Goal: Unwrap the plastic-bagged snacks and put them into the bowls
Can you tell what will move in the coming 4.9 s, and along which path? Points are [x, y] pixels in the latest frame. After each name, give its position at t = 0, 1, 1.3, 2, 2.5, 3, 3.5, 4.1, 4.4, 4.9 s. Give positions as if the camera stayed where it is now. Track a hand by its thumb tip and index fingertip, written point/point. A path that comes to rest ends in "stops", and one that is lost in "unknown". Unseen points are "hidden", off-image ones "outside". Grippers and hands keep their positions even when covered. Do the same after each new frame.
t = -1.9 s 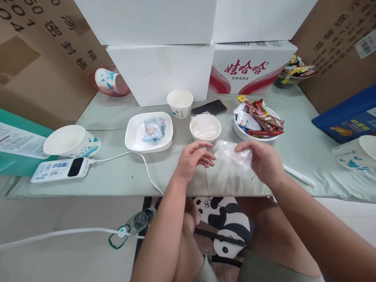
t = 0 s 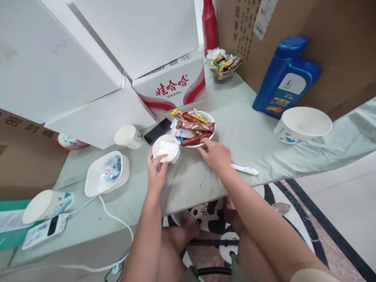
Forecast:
clear plastic wrap: [167, 149] [220, 114] [227, 105] [238, 99] stops
small paper cup with blue print: [167, 150] [218, 116] [225, 108] [238, 104] stops
round white bowl of red snack packets: [194, 128] [234, 82] stops
white rectangular bowl: [107, 174] [107, 174] [107, 174] [107, 174] [107, 174] [107, 177] [105, 180] [121, 174] [161, 160] [179, 148]
small paper cup with blue print: [129, 137] [129, 137] [129, 137] [129, 137] [129, 137] [129, 137] [131, 140] [175, 148] [198, 149] [211, 143]
blue snack packets: [112, 168] [112, 168] [112, 168] [112, 168] [112, 168] [112, 168] [115, 173] [131, 167] [167, 155] [184, 144]
clear plastic wrap: [112, 168] [112, 168] [112, 168] [112, 168] [112, 168] [112, 168] [115, 173] [131, 167] [167, 155] [184, 144]
left hand: [167, 161]/[167, 156] [220, 125]/[219, 120] [230, 116]/[227, 113] [216, 124]/[212, 123] [146, 167]/[148, 168] [122, 185]/[126, 180] [120, 189]/[127, 184] [139, 182]/[146, 181] [181, 175]/[188, 170] [167, 168]/[168, 164]
right hand: [200, 148]/[200, 145] [232, 119]/[232, 112] [234, 121]/[236, 112] [237, 122]/[241, 113] [179, 152]/[180, 147] [131, 178]/[132, 172] [127, 153]/[122, 147] [175, 163]/[178, 161] [200, 166]/[197, 162] [218, 165]/[209, 164]

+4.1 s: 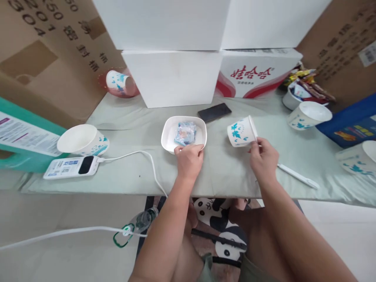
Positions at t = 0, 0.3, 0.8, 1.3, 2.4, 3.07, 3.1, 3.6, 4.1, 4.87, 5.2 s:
white rectangular bowl: [184, 135] [231, 137] [246, 133] [264, 129] stops
small paper cup with blue print: [242, 132] [274, 140] [303, 138] [264, 127] [212, 118] stops
blue snack packets: [186, 133] [232, 135] [243, 132] hidden [257, 128] [266, 129] [264, 129] [233, 139] [239, 149] [256, 167] [257, 173]
clear plastic wrap: [186, 133] [232, 135] [243, 132] hidden [257, 128] [266, 129] [264, 129] [234, 140] [239, 149] [258, 167] [258, 175]
white utility knife: [297, 176] [297, 176] [297, 176] [297, 176] [297, 176] [297, 176] [297, 176] [297, 176] [297, 176] [296, 167] [290, 165]
left hand: [200, 151]/[205, 152] [249, 158]/[256, 157] [233, 147]/[230, 144] [228, 137]/[225, 133] [224, 136]/[213, 124] [251, 141]/[244, 143] [252, 140]/[245, 144] [242, 131]/[234, 132] [261, 152]/[245, 141] [279, 178]/[264, 152] [274, 179]/[260, 156]
right hand: [254, 145]/[249, 144] [290, 155]/[280, 151] [329, 160]/[318, 155] [291, 147]/[279, 144] [266, 133]/[258, 128] [291, 128]/[285, 126] [291, 128]/[286, 126] [262, 156]/[256, 151] [251, 141]/[251, 140] [298, 171]/[297, 170] [276, 172]/[285, 170]

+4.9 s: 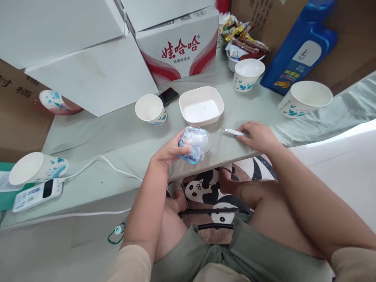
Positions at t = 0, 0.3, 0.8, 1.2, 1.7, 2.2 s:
blue snack packets: [194, 145] [199, 149] [199, 137] [199, 136] [193, 128] [185, 124]
clear plastic wrap: [196, 145] [200, 151] [200, 140] [198, 138] [193, 129] [185, 127]
white utility knife: [236, 132] [215, 134] [218, 132] [216, 127] [211, 143] [197, 138]
left hand: [194, 151]/[198, 129] [205, 151]/[202, 133] [195, 134]/[191, 127] [198, 130]/[193, 127] [198, 136]/[191, 127] [188, 130]/[176, 121]
right hand: [238, 136]/[239, 135] [204, 145]/[213, 141] [208, 138]/[215, 139] [201, 137]/[211, 137] [204, 134]/[202, 142] [195, 142]/[203, 156]

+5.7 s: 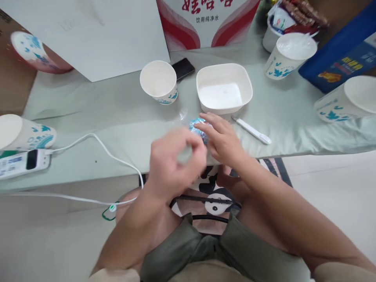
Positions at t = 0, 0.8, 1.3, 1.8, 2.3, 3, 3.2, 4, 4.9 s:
blue snack packets: [199, 129] [205, 136] [205, 139] [201, 135] [199, 138] [229, 117] [257, 84] [224, 96] [224, 96]
clear plastic wrap: [194, 128] [192, 136] [201, 150] [194, 154] [188, 159] [192, 145] [186, 147] [199, 153] [202, 144]
right hand: [214, 134]/[198, 124] [218, 157]/[219, 159] [226, 144]/[227, 141] [206, 151]/[197, 149] [205, 149]/[197, 129] [227, 124]/[226, 122] [246, 96]/[249, 81] [219, 119]/[217, 122] [240, 120]/[237, 119]

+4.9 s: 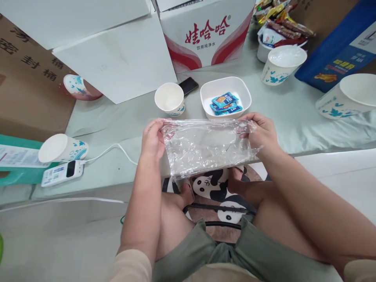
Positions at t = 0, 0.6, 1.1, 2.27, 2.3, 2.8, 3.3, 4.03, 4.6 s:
clear plastic wrap: [209, 146] [214, 137] [216, 141] [206, 144] [206, 143] [211, 145] [200, 147] [196, 137] [198, 152]
left hand: [165, 122]/[165, 123] [172, 112]/[176, 118] [183, 158]/[183, 146] [180, 132]/[172, 129] [180, 133]/[171, 130] [180, 139]/[176, 134] [166, 118]/[172, 129] [144, 123]/[171, 121] [192, 138]/[191, 126]
right hand: [242, 122]/[239, 122] [232, 128]/[229, 135] [259, 108]/[248, 118] [238, 127]/[242, 127] [237, 129]/[243, 129] [240, 134]/[243, 141] [239, 152]/[228, 156] [201, 134]/[208, 134] [204, 140]/[204, 135]

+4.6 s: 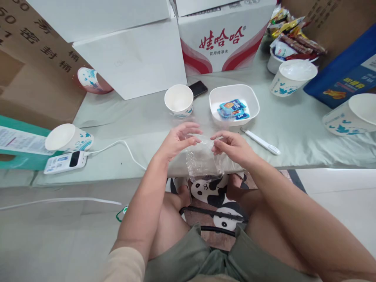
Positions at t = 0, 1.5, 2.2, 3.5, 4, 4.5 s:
small paper cup with blue print: [179, 101] [179, 101] [179, 101] [179, 101] [179, 101] [172, 117]
clear plastic wrap: [204, 155] [202, 143] [207, 141] [187, 132] hidden hidden
left hand: [199, 140]/[199, 129] [194, 137]/[186, 119] [191, 134]/[190, 132] [178, 133]/[180, 126] [162, 125]/[162, 126] [140, 122]/[139, 125]
right hand: [211, 143]/[211, 139] [216, 136]/[218, 130] [223, 136]/[218, 130] [191, 129]/[192, 130] [175, 106]/[174, 102] [165, 113]/[165, 111]

